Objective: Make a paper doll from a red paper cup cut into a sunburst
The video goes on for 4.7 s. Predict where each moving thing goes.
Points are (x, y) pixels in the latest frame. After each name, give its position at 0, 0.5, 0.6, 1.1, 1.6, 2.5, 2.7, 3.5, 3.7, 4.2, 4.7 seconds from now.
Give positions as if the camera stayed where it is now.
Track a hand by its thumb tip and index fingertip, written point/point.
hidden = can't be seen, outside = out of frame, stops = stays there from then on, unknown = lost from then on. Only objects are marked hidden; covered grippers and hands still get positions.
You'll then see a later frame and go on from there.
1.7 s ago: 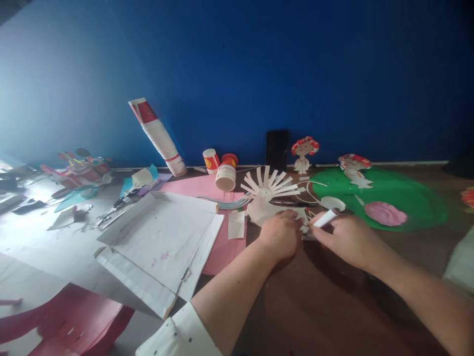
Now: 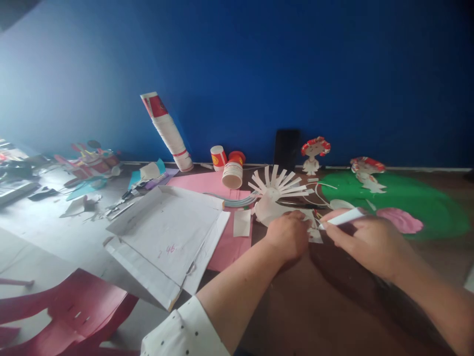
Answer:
white marker pen: (341, 219) (356, 229) (356, 230) (356, 232) (343, 234) (341, 236) (342, 236) (352, 234) (353, 235) (354, 233) (357, 232)
right hand: (328, 222)/(323, 227) (338, 226)/(331, 224) (336, 227)/(330, 224) (338, 231)/(331, 226) (329, 232)/(323, 230) (327, 234)/(321, 233) (328, 234)/(322, 232) (334, 234)/(328, 233) (333, 233)/(328, 232) (335, 232)/(329, 230) (338, 230)/(332, 228)

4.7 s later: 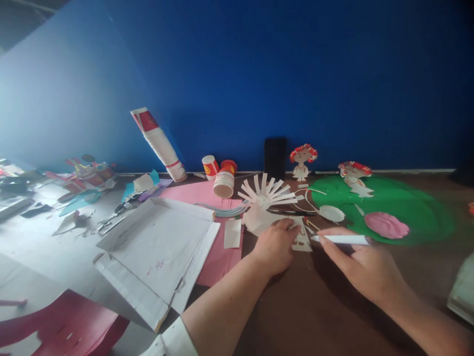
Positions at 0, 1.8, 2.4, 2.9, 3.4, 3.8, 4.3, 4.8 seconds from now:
white marker pen: (342, 239) (352, 226) (350, 231) (348, 231) (345, 230) (343, 230) (341, 230) (348, 231)
left hand: (290, 244)/(302, 230) (294, 237)/(300, 232) (318, 240)/(311, 220) (320, 243)/(308, 240) (319, 244)/(306, 240) (314, 236)/(306, 225) (289, 227)/(289, 229) (291, 236)/(295, 239)
right hand: (324, 238)/(319, 235) (334, 225)/(330, 229) (332, 228)/(326, 225) unknown

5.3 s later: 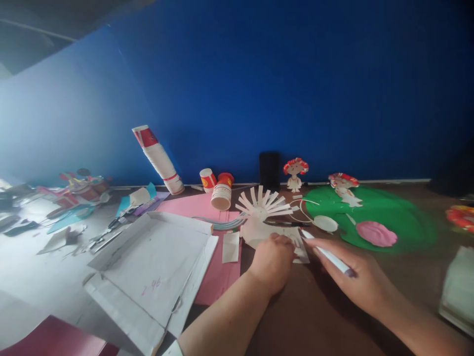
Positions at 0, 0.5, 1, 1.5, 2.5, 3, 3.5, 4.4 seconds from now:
white marker pen: (328, 254) (325, 282) (325, 263) (324, 274) (324, 275) (322, 271) (327, 258) (336, 234)
left hand: (294, 253)/(292, 255) (284, 262)/(285, 258) (280, 261)/(281, 258) (284, 265)/(283, 262) (291, 264)/(294, 258) stops
right hand: (319, 254)/(307, 241) (338, 286)/(301, 269) (331, 273)/(307, 254) (333, 286)/(305, 264) (338, 284)/(305, 266) (337, 280)/(305, 263) unknown

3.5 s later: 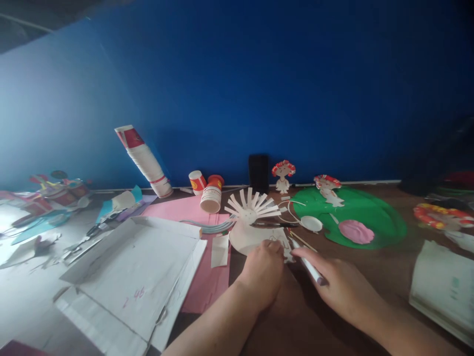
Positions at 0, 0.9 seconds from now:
white marker pen: (312, 257) (320, 233)

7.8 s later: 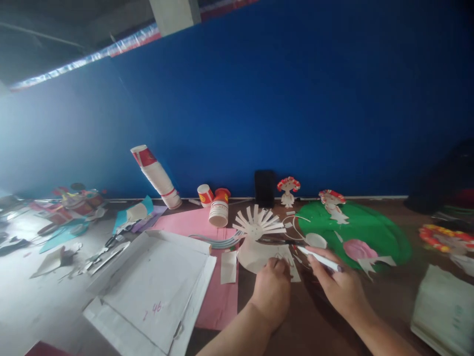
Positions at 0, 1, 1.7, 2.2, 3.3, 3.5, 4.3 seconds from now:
white marker pen: (319, 258) (315, 262) (315, 262) (315, 261) (304, 249) stops
left hand: (286, 279)/(290, 275) (289, 287)/(289, 280) (290, 285)/(289, 277) (291, 280)/(292, 269) (292, 284)/(291, 262) stops
right hand: (313, 257)/(307, 250) (308, 261)/(301, 252) (308, 260)/(301, 252) (307, 260)/(300, 251) (296, 249)/(293, 245) stops

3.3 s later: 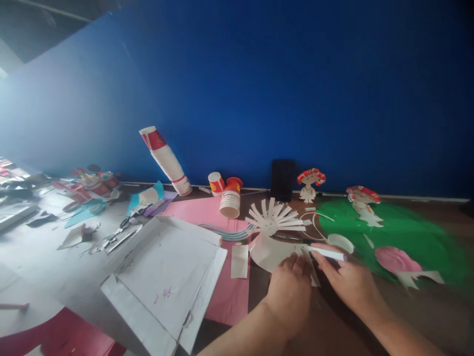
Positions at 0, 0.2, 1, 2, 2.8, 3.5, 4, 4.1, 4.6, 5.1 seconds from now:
white marker pen: (327, 253) (327, 253) (322, 253) (321, 254) (339, 246) (337, 250) (335, 251) (334, 251) (337, 249) (339, 251)
right hand: (318, 251)/(313, 246) (317, 252)/(312, 246) (313, 251)/(309, 247) (314, 253)/(308, 248) (325, 244)/(324, 254) (325, 247)/(321, 246) (324, 249)/(319, 244) (324, 250)/(319, 243) (326, 248)/(322, 239) (328, 247)/(323, 237)

